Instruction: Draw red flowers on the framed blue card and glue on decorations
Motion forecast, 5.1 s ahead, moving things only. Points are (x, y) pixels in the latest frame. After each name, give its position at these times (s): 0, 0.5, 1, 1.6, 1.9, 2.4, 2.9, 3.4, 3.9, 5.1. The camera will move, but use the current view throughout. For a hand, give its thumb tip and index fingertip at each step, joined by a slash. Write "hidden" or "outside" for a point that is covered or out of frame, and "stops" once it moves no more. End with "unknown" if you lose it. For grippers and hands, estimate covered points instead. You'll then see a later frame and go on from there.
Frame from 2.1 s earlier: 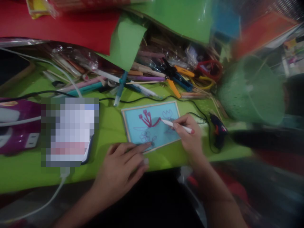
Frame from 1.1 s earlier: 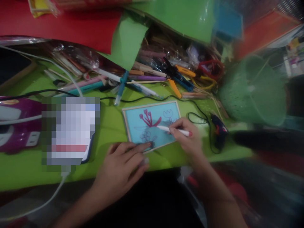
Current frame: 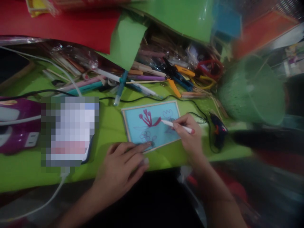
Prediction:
white marker with red tip: (177, 126) (174, 130) (171, 131) (174, 129) (174, 129) (177, 125) (178, 125) (177, 128) (173, 130) (169, 131)
right hand: (174, 124)/(175, 125) (170, 128)/(171, 130) (167, 130)/(168, 130) (170, 127)/(171, 129) (170, 127)/(171, 128) (174, 123)/(175, 124) (174, 122)/(175, 124) (173, 125)/(174, 128) (168, 129)/(169, 130) (162, 130)/(166, 130)

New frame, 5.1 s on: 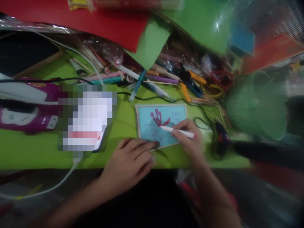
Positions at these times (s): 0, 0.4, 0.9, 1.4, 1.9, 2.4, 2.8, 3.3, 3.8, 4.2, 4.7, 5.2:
white marker with red tip: (178, 132) (177, 131) (176, 131) (174, 131) (172, 130) (169, 130) (167, 130) stops
right hand: (172, 130)/(175, 130) (172, 130)/(174, 131) (170, 131)/(172, 131) (168, 130)/(170, 131) (166, 130)/(169, 130) (164, 130)/(167, 130) (161, 130)/(164, 129) (159, 131)/(161, 129) stops

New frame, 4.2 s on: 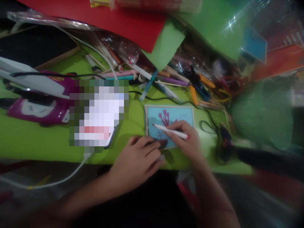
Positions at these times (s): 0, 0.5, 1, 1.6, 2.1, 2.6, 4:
white marker with red tip: (171, 131) (172, 132) (173, 131) (177, 133) (181, 133) (179, 133) (184, 133)
right hand: (166, 132)/(168, 130) (168, 133)/(169, 131) (168, 132)/(169, 131) (172, 132)/(174, 132) (175, 132)/(177, 133) (174, 132)/(176, 132) (178, 131)/(180, 132)

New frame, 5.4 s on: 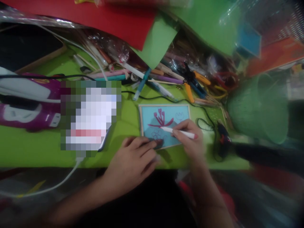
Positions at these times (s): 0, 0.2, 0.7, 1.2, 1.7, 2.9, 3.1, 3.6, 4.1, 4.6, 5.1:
white marker with red tip: (179, 132) (177, 132) (173, 132) (168, 130) (167, 131) (176, 132) (178, 132) (180, 131) (180, 131) (178, 132) (175, 133)
right hand: (173, 130)/(175, 132) (171, 131)/(173, 132) (166, 131)/(169, 131) (162, 132)/(163, 129) (162, 132)/(163, 129) (170, 131)/(172, 132) (171, 131)/(174, 132) (174, 131)/(176, 132) (175, 130)/(177, 131) (172, 131)/(174, 132) (169, 131)/(172, 132)

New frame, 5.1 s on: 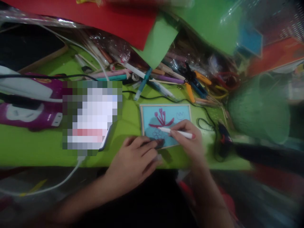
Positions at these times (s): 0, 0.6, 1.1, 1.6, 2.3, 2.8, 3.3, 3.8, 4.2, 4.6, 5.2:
white marker with red tip: (176, 132) (172, 132) (170, 131) (175, 132) (179, 132) (175, 132) (185, 131) (177, 132) (179, 132) (184, 131) (183, 132)
right hand: (170, 131)/(172, 132) (166, 131)/(168, 131) (165, 132)/(166, 130) (169, 132)/(171, 132) (173, 131)/(175, 132) (168, 132)/(171, 132) (179, 128)/(181, 130) (170, 132)/(173, 132) (173, 131)/(175, 132) (178, 129)/(179, 131) (177, 130)/(179, 131)

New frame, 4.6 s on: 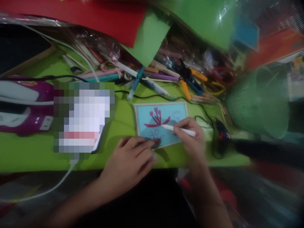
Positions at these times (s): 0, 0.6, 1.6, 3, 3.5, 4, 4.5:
white marker with red tip: (180, 130) (179, 131) (189, 127) (211, 142) (211, 142) (210, 142) (206, 140)
left hand: (153, 156)/(152, 157) (154, 156)/(152, 157) (153, 157)/(151, 157) outside/(182, 200) unknown
right hand: (173, 128)/(175, 129) (172, 129)/(175, 130) (183, 124)/(185, 124) (214, 142)/(210, 139) (215, 142)/(211, 140) (214, 142)/(210, 140) (208, 140)/(205, 137)

